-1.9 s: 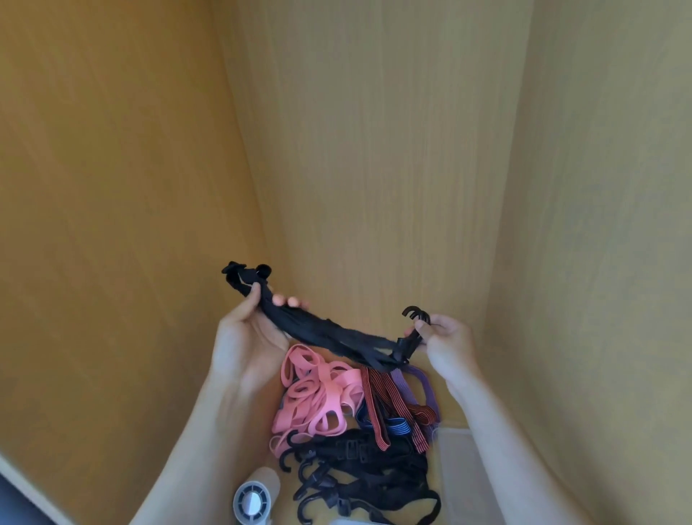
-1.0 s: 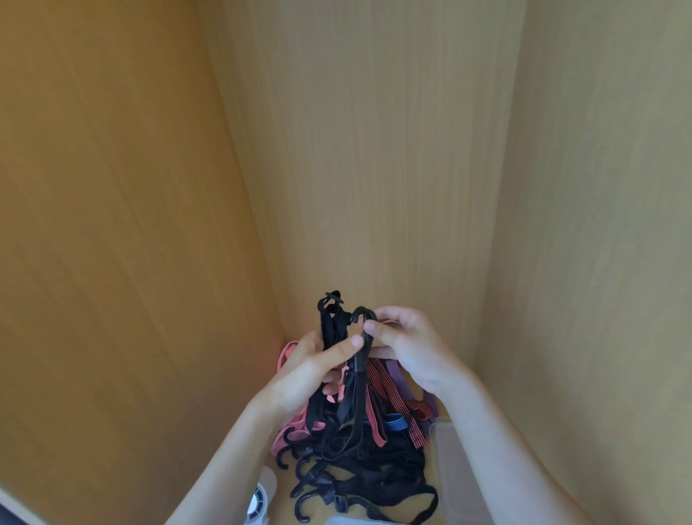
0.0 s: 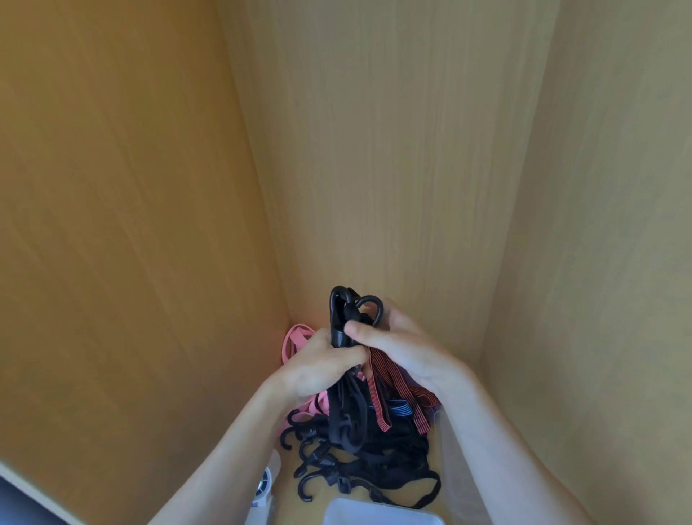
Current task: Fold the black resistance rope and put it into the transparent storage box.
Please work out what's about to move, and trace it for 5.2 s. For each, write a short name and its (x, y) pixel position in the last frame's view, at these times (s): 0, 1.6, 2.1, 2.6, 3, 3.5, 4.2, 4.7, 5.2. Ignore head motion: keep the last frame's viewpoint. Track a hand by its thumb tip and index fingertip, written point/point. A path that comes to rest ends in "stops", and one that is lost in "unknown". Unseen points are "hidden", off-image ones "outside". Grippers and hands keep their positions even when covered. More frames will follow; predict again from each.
black resistance rope with hooks: (348, 363) (340, 358) (348, 370) (340, 422) (339, 451) (352, 507) outside outside outside
left hand: (364, 358)/(365, 367) (332, 331)/(348, 339) (347, 328)/(371, 351) (349, 385)/(356, 392) (351, 416)/(349, 414) (371, 489)/(359, 464) outside/(381, 508) outside/(379, 512) outside/(369, 511)

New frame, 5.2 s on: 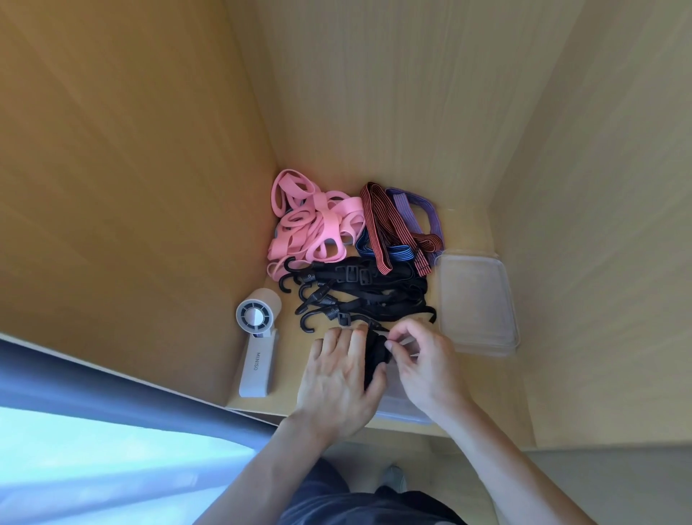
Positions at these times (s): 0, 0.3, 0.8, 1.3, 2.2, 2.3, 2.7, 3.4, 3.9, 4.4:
black resistance rope with hooks: (374, 357) (367, 368) (368, 371) (362, 372) (356, 382) (355, 382) (357, 380) (361, 382) (353, 376) (353, 376)
left hand: (380, 364)/(364, 338) (356, 365)/(358, 325) (351, 369)/(356, 334) (352, 373)/(356, 339) (339, 390)/(363, 358) (347, 392)/(360, 356) (349, 391)/(357, 358) (350, 389)/(350, 352) (339, 387)/(344, 347) (284, 382)/(297, 355)
right hand: (390, 343)/(388, 344) (389, 342)/(388, 346) (389, 365)/(371, 339) (374, 392)/(369, 334) (366, 395)/(363, 352) (368, 401)/(361, 351) (372, 383)/(362, 341) (377, 385)/(365, 348) (361, 297)/(352, 300) (304, 291)/(301, 280)

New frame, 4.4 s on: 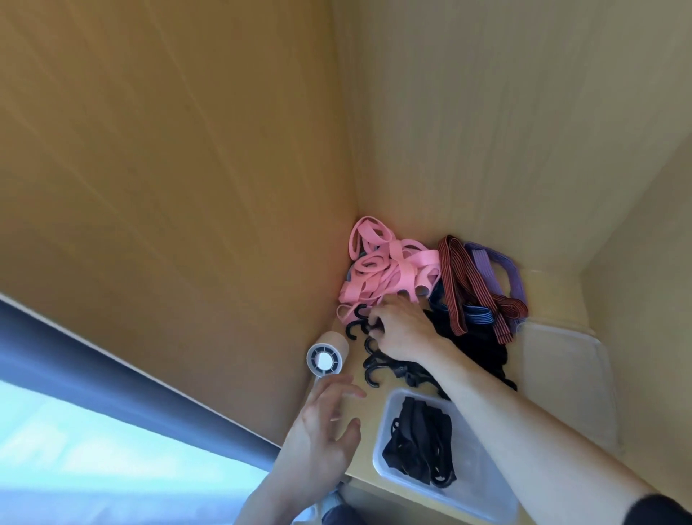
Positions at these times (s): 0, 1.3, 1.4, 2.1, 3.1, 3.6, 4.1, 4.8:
black resistance rope with hooks: (438, 325) (451, 289) (463, 280) (553, 144) (662, 230) (661, 238) outside outside
left hand: (353, 423)/(367, 399) (364, 358)/(380, 351) (375, 346)/(390, 339) (438, 271)/(437, 275) (449, 235)/(462, 202) (451, 185)/(483, 220) (462, 221)/(481, 227) (466, 301)/(461, 300)
right hand: (373, 333)/(371, 322) (439, 245)/(436, 236) (452, 227)/(449, 216) outside (529, 162)/(527, 128) (478, 244)/(468, 209) (466, 260)/(480, 278) (451, 309)/(490, 307)

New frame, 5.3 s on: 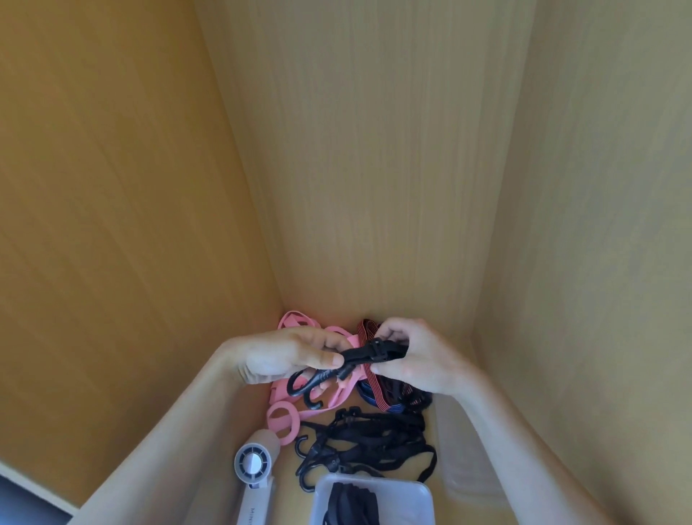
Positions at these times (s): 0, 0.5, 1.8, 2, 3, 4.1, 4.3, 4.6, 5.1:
black resistance rope with hooks: (365, 354) (367, 320) (333, 344) (335, 345) (346, 341) (353, 392) (354, 388) (345, 376) (359, 391)
right hand: (374, 367)/(377, 355) (386, 346)/(388, 365) (322, 381)/(322, 414) (329, 382)/(334, 415) (360, 383)/(359, 371) (380, 384)/(361, 386) (370, 378)/(361, 374) (361, 374)/(353, 369) (353, 424)/(364, 371)

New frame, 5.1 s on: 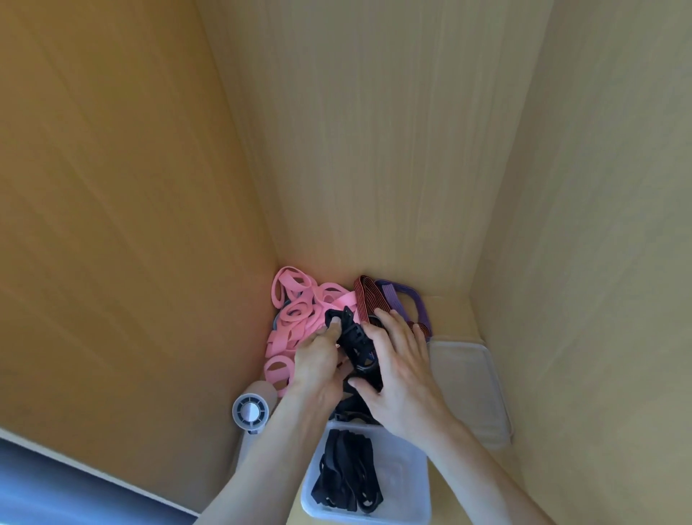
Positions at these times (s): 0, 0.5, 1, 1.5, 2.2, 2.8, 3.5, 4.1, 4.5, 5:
black resistance rope with hooks: (358, 346) (371, 371) (382, 417) (404, 454) (394, 481) (397, 481) (394, 476) stops
transparent box lid: (469, 390) (469, 390) (469, 390) (469, 390) (469, 390) (469, 390) (469, 390) (469, 390) (463, 385) (454, 385)
left hand: (338, 321)/(351, 324) (358, 341)/(345, 350) (373, 373)/(363, 380) (359, 460)/(359, 408) (371, 497)/(384, 429) (388, 501)/(398, 446) (387, 491)/(400, 443) (388, 490)/(400, 434) (374, 470)/(377, 403) (362, 453)/(360, 393)
right hand: (352, 378)/(363, 327) (388, 391)/(383, 359) (393, 446)/(392, 413) (422, 495)/(419, 457) (411, 509)/(400, 467) (404, 488)/(393, 457) (400, 473)/(396, 464) (449, 450)/(444, 447) (443, 432)/(445, 426) (463, 428)/(456, 424)

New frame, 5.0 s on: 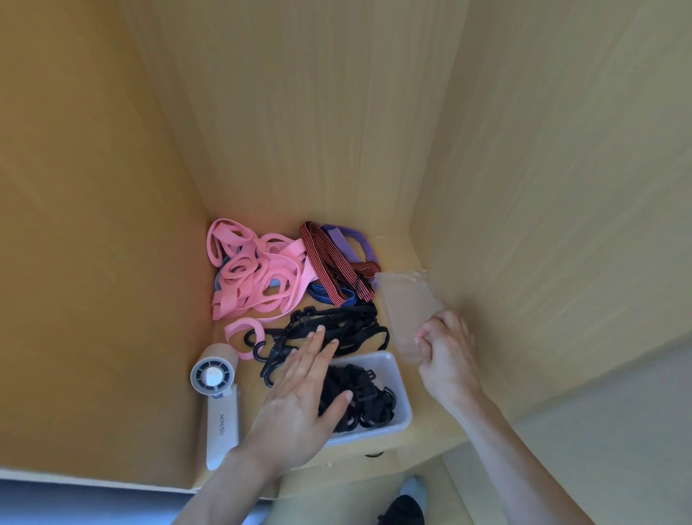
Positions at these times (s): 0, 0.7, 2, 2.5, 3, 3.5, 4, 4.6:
black resistance rope with hooks: (338, 392) (338, 392) (338, 392) (338, 392) (338, 392) (338, 392) (310, 383) (308, 360)
black resistance rope with hooks: (373, 403) (373, 403) (373, 403) (373, 403) (373, 403) (373, 403) (356, 386) (354, 376)
transparent storage box: (354, 399) (354, 399) (354, 399) (354, 399) (354, 399) (354, 399) (334, 388) (337, 372)
transparent box lid: (412, 313) (360, 356) (346, 394) (347, 395) (345, 396) (344, 394) (333, 382) (335, 356)
transparent storage box: hidden hidden hidden hidden hidden hidden (310, 427) (317, 414)
left hand: (346, 389)/(334, 335) (297, 353)/(304, 350) (298, 381)/(297, 363) (314, 388)/(324, 350) (353, 392)/(335, 356) (318, 383)/(308, 342) (315, 407)/(296, 352) (313, 380)/(291, 327)
right hand: (426, 347)/(421, 345) (422, 371)/(419, 372) (398, 386)/(386, 348) (388, 389)/(377, 342) (364, 391)/(364, 350) (350, 415)/(361, 352) (334, 424)/(348, 351) (332, 391)/(343, 341)

